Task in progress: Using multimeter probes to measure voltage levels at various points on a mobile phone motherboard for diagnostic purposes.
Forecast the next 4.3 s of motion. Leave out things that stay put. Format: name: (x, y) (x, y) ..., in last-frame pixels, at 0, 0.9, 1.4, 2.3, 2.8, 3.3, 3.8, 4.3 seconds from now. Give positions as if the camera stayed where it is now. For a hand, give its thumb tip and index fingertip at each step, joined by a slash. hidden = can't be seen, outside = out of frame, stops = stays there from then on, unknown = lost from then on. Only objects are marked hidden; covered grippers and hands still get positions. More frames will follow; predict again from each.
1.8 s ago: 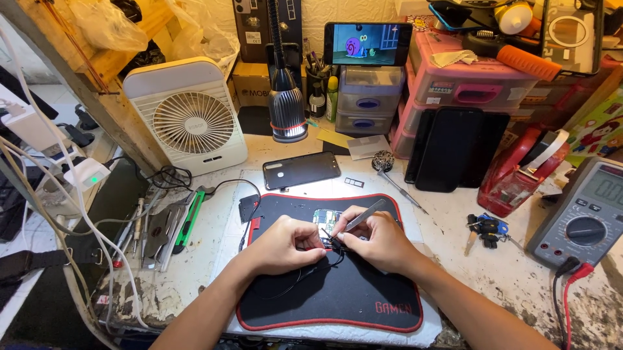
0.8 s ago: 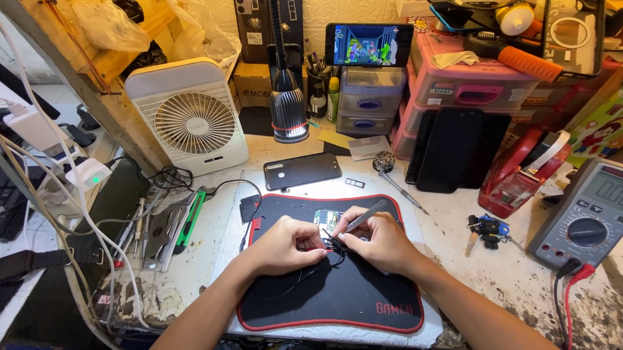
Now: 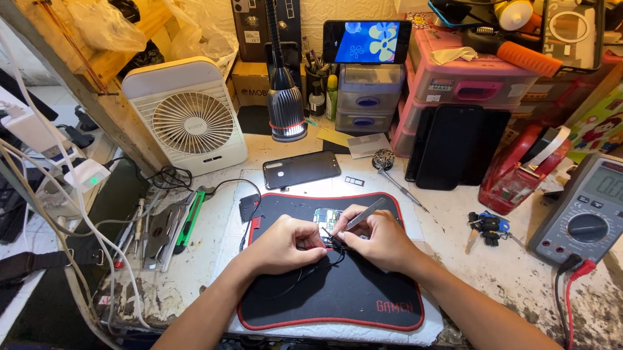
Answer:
metal tweezers: (363, 215) (363, 216) (362, 215) (363, 214) (363, 214) (362, 216) (377, 204) (364, 218)
thin black cable with connector leads: (314, 268) (315, 269) (314, 268) (310, 270) (306, 272) (305, 271) (295, 265) (275, 265)
left hand: (323, 252)/(318, 254) (322, 252)/(319, 252) (322, 252)/(319, 253) (322, 252)/(318, 252) (318, 252)/(318, 252) (318, 243)/(318, 242) (305, 214)/(308, 210) (291, 202)/(290, 200)
right hand: (343, 234)/(337, 229) (342, 235)/(336, 229) (342, 234)/(337, 229) (340, 234)/(335, 228) (340, 233)/(336, 228) (340, 234)/(336, 228) (346, 222)/(348, 215) (337, 240)/(335, 239)

